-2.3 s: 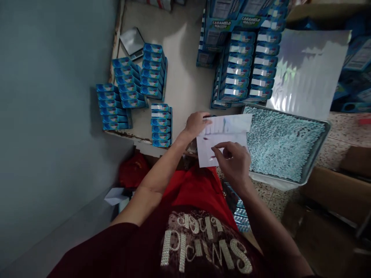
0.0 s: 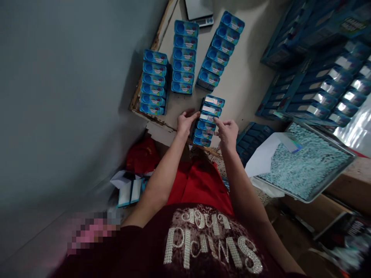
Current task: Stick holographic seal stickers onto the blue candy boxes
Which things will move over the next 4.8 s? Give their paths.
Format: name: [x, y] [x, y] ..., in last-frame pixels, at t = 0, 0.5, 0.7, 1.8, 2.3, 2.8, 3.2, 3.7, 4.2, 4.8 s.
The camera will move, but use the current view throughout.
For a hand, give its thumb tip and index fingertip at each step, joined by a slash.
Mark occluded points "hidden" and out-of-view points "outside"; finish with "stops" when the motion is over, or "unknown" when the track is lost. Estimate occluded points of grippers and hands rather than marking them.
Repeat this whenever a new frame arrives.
holographic sticker sheet: [268, 153] [268, 153] [268, 153] [268, 153] [268, 158] [278, 158] [253, 154] [240, 153] [259, 153] [260, 150]
holographic seal sticker: hidden [207, 136] [202, 131] [201, 125] hidden hidden hidden hidden hidden [204, 125]
holographic seal sticker: hidden hidden hidden hidden hidden hidden hidden hidden [280, 162] [215, 151]
holographic seal sticker: hidden hidden hidden hidden hidden hidden hidden hidden [287, 184] [222, 170]
left hand: [200, 109]/[194, 108] [203, 130]/[198, 133] [197, 126]/[194, 128] unknown
right hand: [216, 116]/[224, 124] [211, 121]/[219, 126] [208, 129]/[219, 127] [205, 125]/[214, 124] [218, 175]/[219, 172] [316, 171]/[311, 166] [281, 140]/[276, 131] [267, 150]/[261, 145] [291, 169]/[281, 169] [222, 152]/[221, 154]

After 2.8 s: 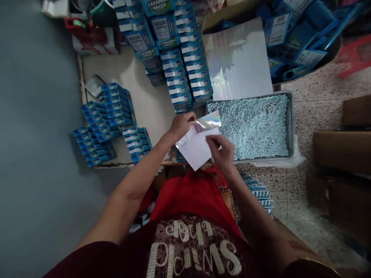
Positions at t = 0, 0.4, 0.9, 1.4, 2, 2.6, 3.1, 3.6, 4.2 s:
holographic sticker sheet: [198, 141] [189, 147] [187, 151] [186, 144] [191, 141] stops
holographic seal sticker: hidden hidden hidden [163, 150] [133, 168] [136, 158] [139, 156] [130, 159] [130, 158]
holographic seal sticker: hidden hidden hidden [173, 165] [138, 179] [145, 167] [141, 168] [135, 169] [132, 168]
left hand: [195, 124]/[197, 123] [182, 127]/[185, 118] [176, 130]/[178, 125] [150, 126]/[156, 129] [129, 163]/[130, 165] [130, 158]/[128, 161] [134, 156]/[132, 158] [126, 172]/[130, 169] [129, 168]/[128, 171]
right hand: [207, 137]/[206, 135] [188, 127]/[183, 122] [187, 140]/[184, 138] [166, 152]/[171, 155] [129, 166]/[139, 167] [138, 154]/[145, 155] [141, 154]/[151, 151] [130, 155]/[143, 153] [132, 165]/[142, 159]

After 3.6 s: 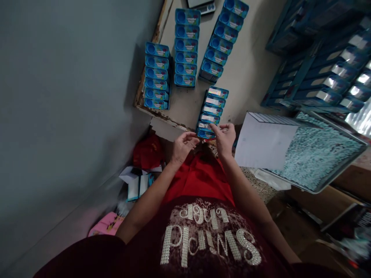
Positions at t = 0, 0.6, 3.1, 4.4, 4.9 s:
holographic sticker sheet: [265, 141] [265, 141] [244, 146] [226, 145] [223, 144]
holographic seal sticker: [208, 141] [202, 137] hidden hidden hidden
left hand: [202, 140]/[196, 136] [196, 135]/[192, 137] [273, 131]/[263, 131] [249, 136]/[252, 139] [240, 132]/[247, 133]
right hand: [211, 122]/[221, 127] [208, 136]/[217, 134] [282, 149]/[269, 148] [258, 150]/[254, 142] [258, 161]/[252, 156]

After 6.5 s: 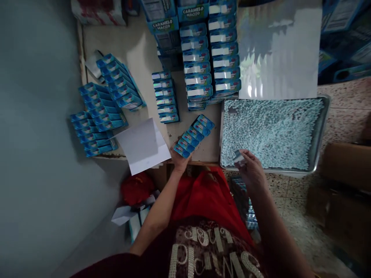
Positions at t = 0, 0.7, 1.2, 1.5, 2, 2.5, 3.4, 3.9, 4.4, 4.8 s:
row of blue candy boxes: [194, 137] [172, 145] stops
holographic seal sticker: [238, 158] [192, 156] [188, 160] [188, 158] [182, 157] [168, 149] [159, 139] [161, 137] [159, 136] [156, 136]
holographic seal sticker: hidden hidden hidden hidden [188, 163] hidden hidden [167, 145] [162, 147] [157, 150]
left hand: [190, 151]/[179, 141] [161, 137]/[160, 135] unknown
right hand: [238, 151]/[240, 154] [189, 150]/[194, 152] [187, 153]/[189, 153] [187, 151]/[190, 151] [184, 150]/[188, 149] [171, 143]/[176, 144] [160, 133]/[164, 132] [160, 132]/[166, 127] [159, 129]/[166, 128] [159, 138]/[166, 133]

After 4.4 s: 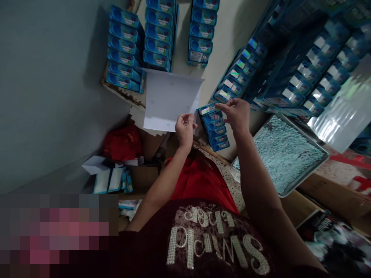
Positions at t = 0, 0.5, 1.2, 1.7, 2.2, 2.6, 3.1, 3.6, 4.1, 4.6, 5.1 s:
holographic sticker sheet: [170, 100] [170, 100] [170, 100] [170, 100] [170, 100] [170, 100] [170, 100] [171, 104] [170, 114] [170, 116] [166, 123]
holographic seal sticker: [213, 125] [212, 126] [203, 122] [204, 126] [209, 121] [208, 120] [207, 119] [211, 118] stops
left hand: [194, 113]/[193, 115] [210, 124]/[204, 129] [199, 121]/[196, 126] [199, 126]/[196, 129] [203, 122]/[201, 126] [203, 121]/[201, 125] [204, 120]/[202, 125] [194, 87]/[193, 85] [176, 108]/[176, 106] [179, 95]/[180, 93] [177, 90]/[181, 94]
right hand: [216, 104]/[222, 107] [213, 114]/[220, 112] [219, 109]/[220, 110] [208, 129]/[210, 125] [216, 118]/[216, 120] [215, 115]/[215, 118] [216, 116]/[222, 115] [219, 110]/[223, 110] [188, 102]/[182, 91] [188, 93]/[182, 84] [185, 94]/[179, 83]

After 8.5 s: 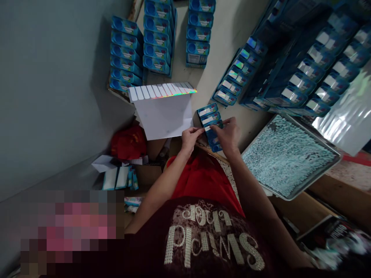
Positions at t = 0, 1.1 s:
left hand: [206, 128]/[202, 130] [214, 146]/[208, 148]
right hand: [212, 124]/[222, 122] [213, 134]/[223, 131]

